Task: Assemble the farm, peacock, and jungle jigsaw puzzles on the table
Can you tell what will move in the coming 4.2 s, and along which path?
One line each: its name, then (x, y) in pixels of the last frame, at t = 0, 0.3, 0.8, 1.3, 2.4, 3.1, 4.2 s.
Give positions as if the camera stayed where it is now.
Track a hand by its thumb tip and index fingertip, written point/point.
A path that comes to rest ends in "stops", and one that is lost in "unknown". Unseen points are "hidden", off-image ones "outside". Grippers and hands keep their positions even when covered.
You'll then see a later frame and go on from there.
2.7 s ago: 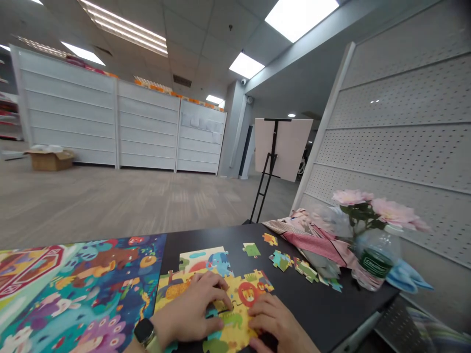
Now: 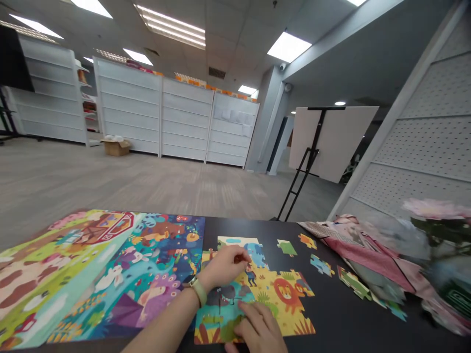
light blue elephant puzzle piece: (321, 265) (321, 265) (321, 265) (320, 265) (273, 268) stops
green treetop corner puzzle piece: (287, 247) (287, 247) (287, 247) (287, 247) (287, 247) (287, 247) (291, 268)
left hand: (243, 264)/(250, 265) (244, 261)/(248, 261) (249, 271)/(255, 264) (252, 309)/(258, 268) (257, 324)/(261, 279) (256, 274)/(254, 270) (239, 251)/(242, 254)
right hand: (228, 337)/(235, 332) (231, 343)/(234, 328) (266, 303)/(257, 296) (327, 273)/(317, 257) (280, 271)/(277, 263) (293, 239)/(294, 236) (291, 264)/(284, 255)

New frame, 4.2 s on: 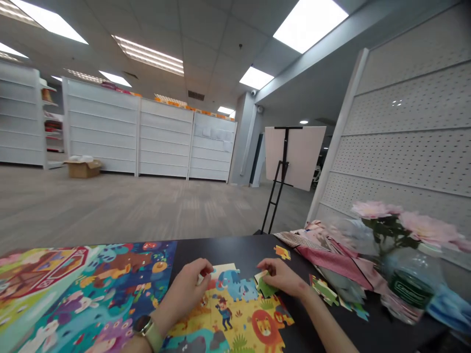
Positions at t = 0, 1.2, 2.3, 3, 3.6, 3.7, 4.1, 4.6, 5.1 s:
green treetop corner puzzle piece: (265, 284) (256, 266) (256, 266) (256, 266) (256, 266) (256, 266) (256, 266) (254, 265) (261, 263)
left hand: (208, 275)/(211, 278) (213, 292)/(218, 294) (210, 296)/(217, 296) (213, 296)/(219, 295) stops
right hand: (265, 280)/(258, 272) (301, 280)/(297, 268) (265, 274)/(267, 269) (265, 277)/(266, 274) (266, 278)/(264, 270) (265, 279)/(263, 270) (267, 286)/(265, 279) (262, 270)/(255, 255) (259, 261)/(257, 249)

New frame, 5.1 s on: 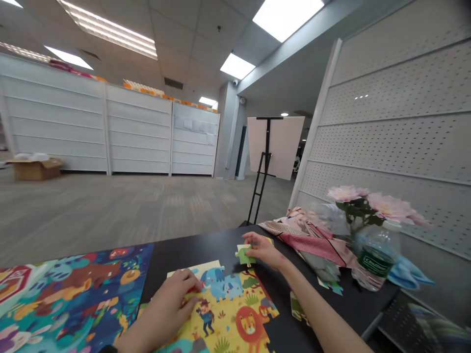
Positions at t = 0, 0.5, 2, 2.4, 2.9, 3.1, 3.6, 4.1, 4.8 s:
orange puzzle piece: (268, 241) (268, 241) (268, 241) (268, 241) (268, 241) (268, 241) (261, 240) (268, 255) (277, 322)
olive green tree puzzle piece: (298, 309) (298, 309) outside (157, 272) (157, 288) (163, 287) (160, 289) stops
left hand: (195, 297)/(201, 297) (197, 296)/(201, 297) (193, 280)/(196, 291) (162, 273)/(162, 261) (152, 284)/(161, 275) (152, 288)/(161, 290) (157, 325)/(162, 293) (154, 325)/(163, 293) (175, 310)/(175, 285)
right hand: (243, 254)/(241, 241) (243, 265)/(239, 254) (210, 351)/outside (196, 269)/(178, 268) (199, 264)/(188, 267) (207, 257)/(194, 256) (257, 240)/(259, 235) (264, 250)/(266, 248) (278, 325)/(278, 310)

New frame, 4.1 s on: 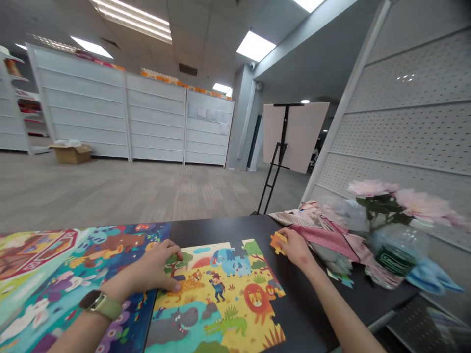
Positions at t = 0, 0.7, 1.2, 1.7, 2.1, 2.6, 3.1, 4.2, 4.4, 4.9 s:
orange puzzle piece: (278, 243) (284, 303) stops
pale blue and green edge puzzle piece: (342, 279) (342, 279) (340, 278) (323, 289) (315, 283) (294, 263) (248, 239) (241, 245) stops
left hand: (175, 287)/(182, 263) (192, 278)/(192, 258) (221, 294)/(220, 286) (220, 292)/(219, 288) (219, 292)/(221, 287) (221, 292)/(219, 285) (219, 290)/(220, 282) stops
right hand: (275, 238)/(277, 237) (285, 305)/(285, 293) (335, 288)/(333, 278) (326, 296)/(323, 285) (317, 290)/(305, 268) (284, 257)/(283, 252) (243, 230)/(243, 226) (238, 240)/(236, 235) (237, 245)/(235, 236) (238, 246)/(233, 237)

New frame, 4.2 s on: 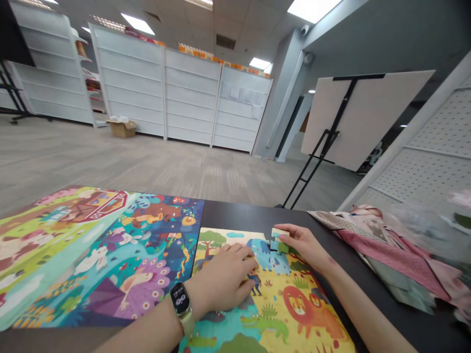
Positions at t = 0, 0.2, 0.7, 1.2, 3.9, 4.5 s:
jungle jigsaw puzzle: (261, 289) (261, 289) (261, 289) (261, 289) (318, 276) (321, 279)
farm jigsaw puzzle: (48, 237) (48, 237) (48, 237) (48, 237) (98, 255) (111, 258)
left hand: (257, 284)/(258, 276) (256, 283)/(258, 276) (256, 283)/(259, 276) (256, 283)/(259, 276) (150, 280)/(146, 246) (177, 275)/(169, 239)
right hand: (278, 235)/(272, 228) (276, 240)/(271, 228) (276, 241)/(269, 229) (276, 243)/(270, 228) (278, 272)/(287, 249) (270, 282)/(276, 250)

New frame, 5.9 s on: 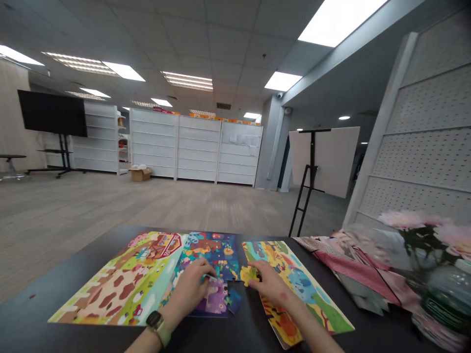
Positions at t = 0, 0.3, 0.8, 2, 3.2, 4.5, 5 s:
jungle jigsaw puzzle: (293, 284) (293, 284) (293, 292) (285, 289) (282, 300) (281, 290) (277, 282)
yellow jungle puzzle piece: (249, 276) (256, 273) (281, 292) hidden hidden hidden hidden
orange lion puzzle section: (283, 324) (283, 324) (290, 332) (293, 329) (288, 342) outside (313, 322)
left hand: (207, 281)/(217, 279) (204, 307)/(219, 290) (286, 349)/(292, 325) outside/(277, 330) outside/(283, 352) (288, 324)/(290, 307) (279, 304)/(287, 301)
right hand: (249, 283)/(244, 268) (258, 282)/(257, 270) outside/(298, 322) (321, 348)/(304, 332) (323, 337)/(303, 313) outside/(299, 346) (337, 332)/(306, 301)

